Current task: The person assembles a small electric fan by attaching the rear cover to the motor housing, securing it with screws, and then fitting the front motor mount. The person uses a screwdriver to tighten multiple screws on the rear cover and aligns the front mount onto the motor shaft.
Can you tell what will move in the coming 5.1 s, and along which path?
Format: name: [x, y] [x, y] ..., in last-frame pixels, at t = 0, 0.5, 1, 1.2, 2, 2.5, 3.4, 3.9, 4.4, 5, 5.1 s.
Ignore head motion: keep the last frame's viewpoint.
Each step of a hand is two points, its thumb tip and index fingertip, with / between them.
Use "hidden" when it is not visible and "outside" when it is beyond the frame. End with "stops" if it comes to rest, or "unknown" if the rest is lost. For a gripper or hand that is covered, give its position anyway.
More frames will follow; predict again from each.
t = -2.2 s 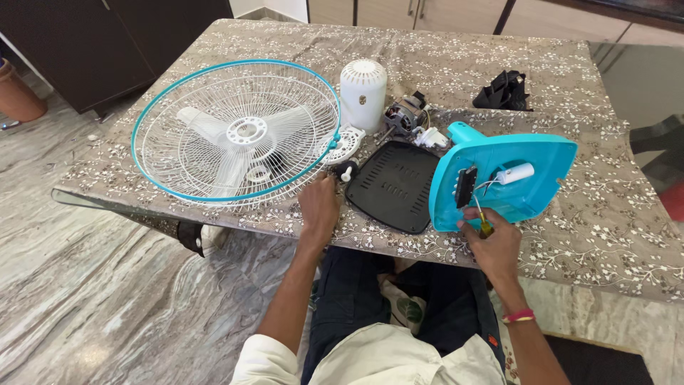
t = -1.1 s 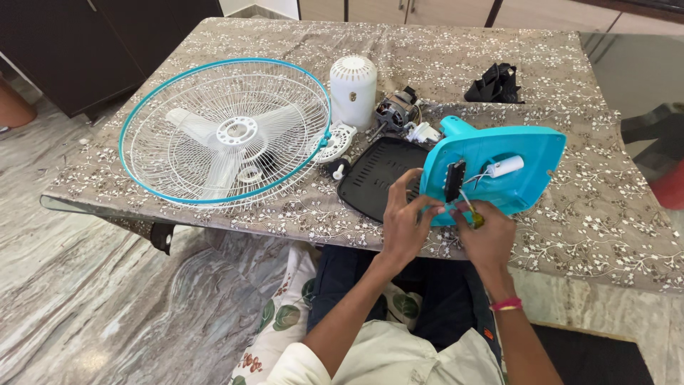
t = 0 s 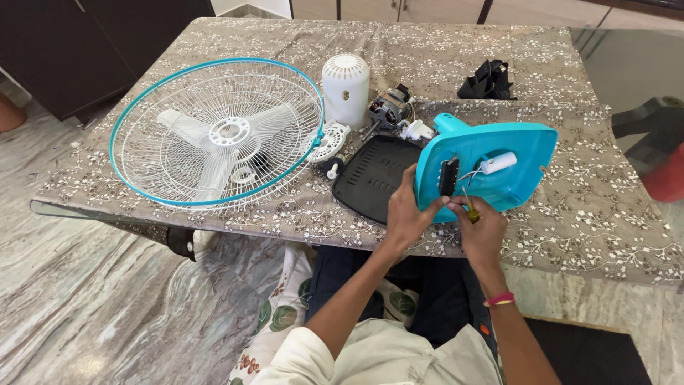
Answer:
yellow-handled screwdriver: [471, 211] [470, 209] [452, 214] [449, 216] [445, 210] [451, 220] [468, 215] [471, 230] [465, 229] [463, 223] [466, 230]
left hand: [447, 198]/[420, 164] [443, 197]/[421, 169] [445, 194]/[422, 170] [443, 193]/[422, 168] [443, 194]/[422, 171] [442, 192]/[423, 171] [443, 192]/[426, 174] [443, 192]/[427, 181] stops
right hand: [450, 203]/[455, 199] [448, 201]/[455, 198] [448, 205]/[452, 201] [446, 211]/[451, 202] [446, 204]/[452, 208] [448, 211]/[453, 206] [455, 219]/[476, 206] [475, 233]/[476, 229] [469, 233]/[470, 230] [469, 226]/[473, 224] [460, 231]/[477, 223]

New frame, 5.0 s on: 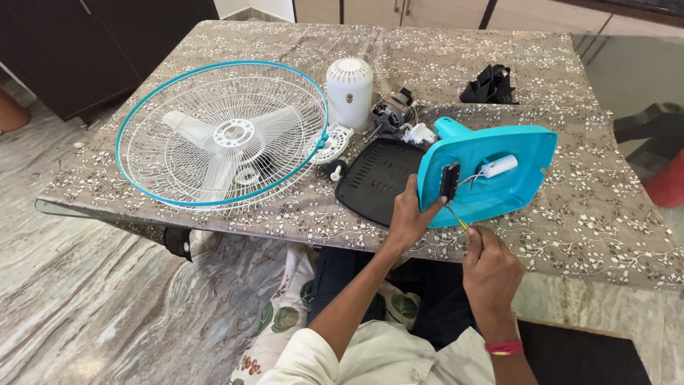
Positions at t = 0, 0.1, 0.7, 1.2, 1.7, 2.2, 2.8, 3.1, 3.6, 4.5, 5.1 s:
teal fan base: [486, 172] [487, 171] [487, 173] [486, 171] [488, 172] [489, 173] [488, 172] [485, 171] [488, 175] [491, 175] [495, 183]
black vented cover plate: [377, 178] [377, 178] [377, 178] [377, 178] [377, 178] [377, 178] [377, 178] [377, 178] [380, 179] [363, 143] [407, 137]
yellow-handled screwdriver: [464, 226] [467, 232] [462, 222] [461, 222] [468, 228] [462, 221] [460, 220] [461, 220] [514, 197] [512, 203] [529, 189]
left hand: [444, 197]/[427, 185] [445, 196]/[427, 185] [445, 197]/[427, 184] [445, 197]/[426, 184] [446, 199]/[427, 184] [450, 200]/[428, 181] [449, 200]/[426, 181] [448, 198]/[427, 181] [425, 228]/[410, 200] [324, 152]/[326, 158] [307, 155]/[328, 153]
right hand: [470, 228]/[474, 227] [462, 233]/[478, 225] [467, 226]/[477, 233] [464, 224]/[473, 235] [460, 225]/[471, 231] [464, 223]/[473, 229] [459, 223]/[466, 227] [461, 223]/[462, 228] [505, 202]/[501, 209] [491, 201]/[490, 205] [502, 179]/[503, 161]

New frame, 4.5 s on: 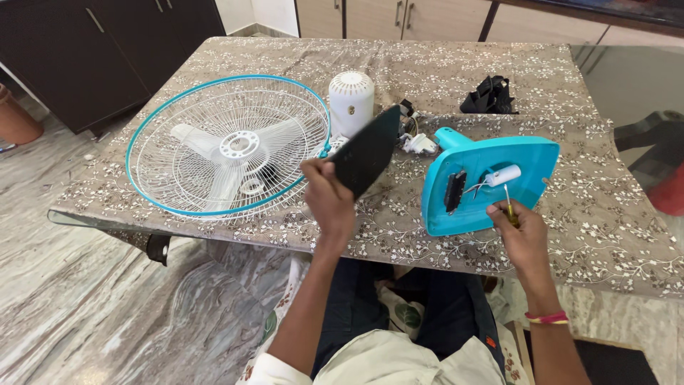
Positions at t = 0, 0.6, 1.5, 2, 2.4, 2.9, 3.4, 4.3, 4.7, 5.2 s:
teal fan base: [489, 183] [493, 190] [476, 155] [474, 147] [473, 147] [468, 138] [467, 142] [463, 145] [466, 143] [459, 116]
black vented cover plate: [363, 153] [406, 147] [507, 189] [491, 186] [488, 187] [467, 186] [467, 188] [463, 191] [468, 188] [465, 166]
yellow-handled screwdriver: [511, 211] [525, 196] [553, 206] [538, 207] [540, 205] [536, 206] [546, 201] [552, 185] [556, 179] [538, 197]
left hand: [325, 162]/[328, 168] [310, 165]/[329, 163] [446, 208]/[452, 173] [425, 202]/[421, 162] [428, 194]/[417, 170] [402, 195]/[392, 169] [399, 182]/[396, 166] [407, 154]/[409, 154] [430, 213]/[404, 173] [424, 198]/[404, 176]
right hand: [490, 208]/[489, 213] [499, 186]/[499, 169] [538, 194]/[548, 197] [521, 200]/[540, 196] [509, 202]/[533, 186] [500, 203]/[520, 189] [519, 189]/[521, 183] [518, 171]/[526, 155] [529, 164]/[530, 156] [503, 207]/[514, 195]

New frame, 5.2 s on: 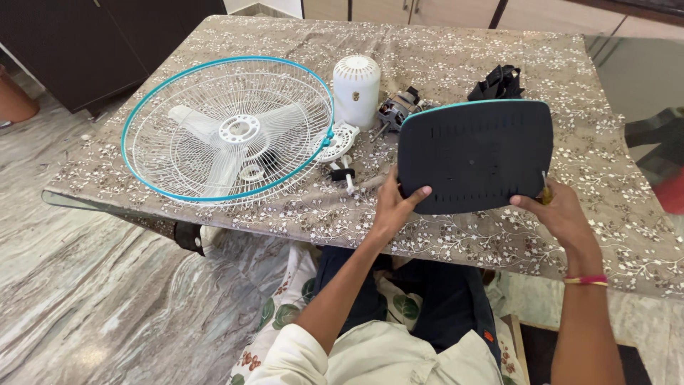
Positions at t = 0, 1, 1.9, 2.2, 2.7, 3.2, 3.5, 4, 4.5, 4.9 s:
teal fan base: [470, 105] [483, 130] stops
black vented cover plate: [474, 157] [486, 178] stops
yellow-handled screwdriver: [546, 191] [574, 200] [511, 203] [482, 187] [461, 177] [454, 167] [454, 161] [476, 162] [476, 172] [475, 191]
small silver screw: hidden hidden hidden [426, 171] [434, 162] [434, 150] stops
left hand: [429, 189]/[409, 166] [377, 183]/[368, 176] [387, 167]/[383, 169] [419, 170]/[419, 169] [423, 159]/[416, 156] [422, 155]/[422, 136] [425, 155]/[424, 139] [429, 155]/[423, 140] [431, 152]/[425, 140] [385, 161]/[389, 157]
right hand: [510, 201]/[521, 189] [542, 195]/[554, 176] [480, 185]/[481, 178] [446, 173]/[448, 161] [438, 164]/[443, 162] [435, 152]/[442, 150] [435, 147]/[444, 146] [456, 160]/[482, 154] [472, 181]/[477, 157] [461, 182]/[470, 183]

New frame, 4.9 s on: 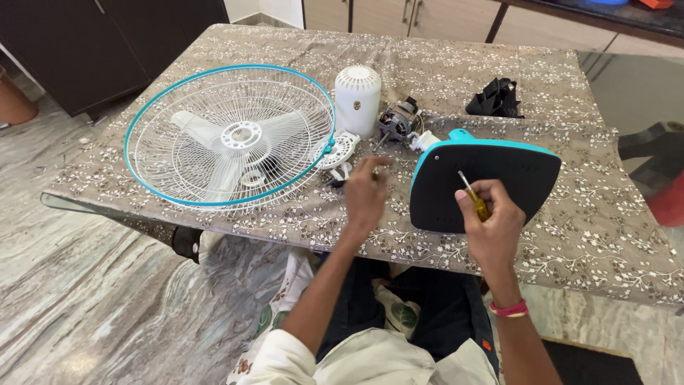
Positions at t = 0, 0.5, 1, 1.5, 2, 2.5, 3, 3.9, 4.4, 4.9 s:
yellow-handled screwdriver: [476, 200] [469, 196] [463, 187] [465, 186] [455, 182] [448, 193] [452, 186] [460, 182] stops
left hand: [386, 169]/[390, 166] [362, 185]/[365, 180] [416, 167]/[411, 152] [442, 165]/[438, 142] [446, 176]/[440, 148] [428, 166]/[439, 157] [431, 163]/[423, 135] [442, 168]/[435, 146] [444, 177]/[440, 151] [444, 179]/[438, 154]
right hand: [462, 191]/[470, 192] [458, 199]/[457, 174] [461, 187]/[464, 176] [466, 186]/[468, 177] [456, 185]/[458, 178] [442, 197]/[460, 184] [444, 180]/[461, 186] [465, 188]/[475, 195] [467, 188]/[478, 203] [459, 192]/[468, 204]

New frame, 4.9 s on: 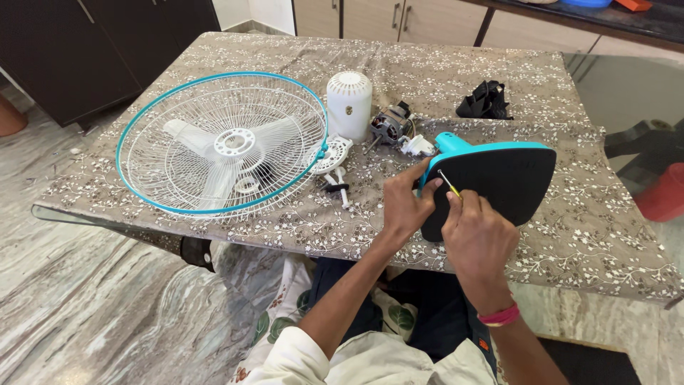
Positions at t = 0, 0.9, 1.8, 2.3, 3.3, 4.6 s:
yellow-handled screwdriver: [452, 188] [461, 184] [452, 182] [465, 185] [470, 220] [461, 240]
left hand: [438, 181]/[432, 156] [448, 179]/[440, 153] [435, 188]/[434, 149] [445, 186]/[438, 150] [340, 195]/[341, 188] [424, 234]/[424, 222]
right hand: [453, 193]/[462, 205] [459, 189]/[472, 187] [458, 184]/[448, 192] [460, 191]/[457, 202] [454, 221]/[454, 220] [433, 238]/[435, 230]

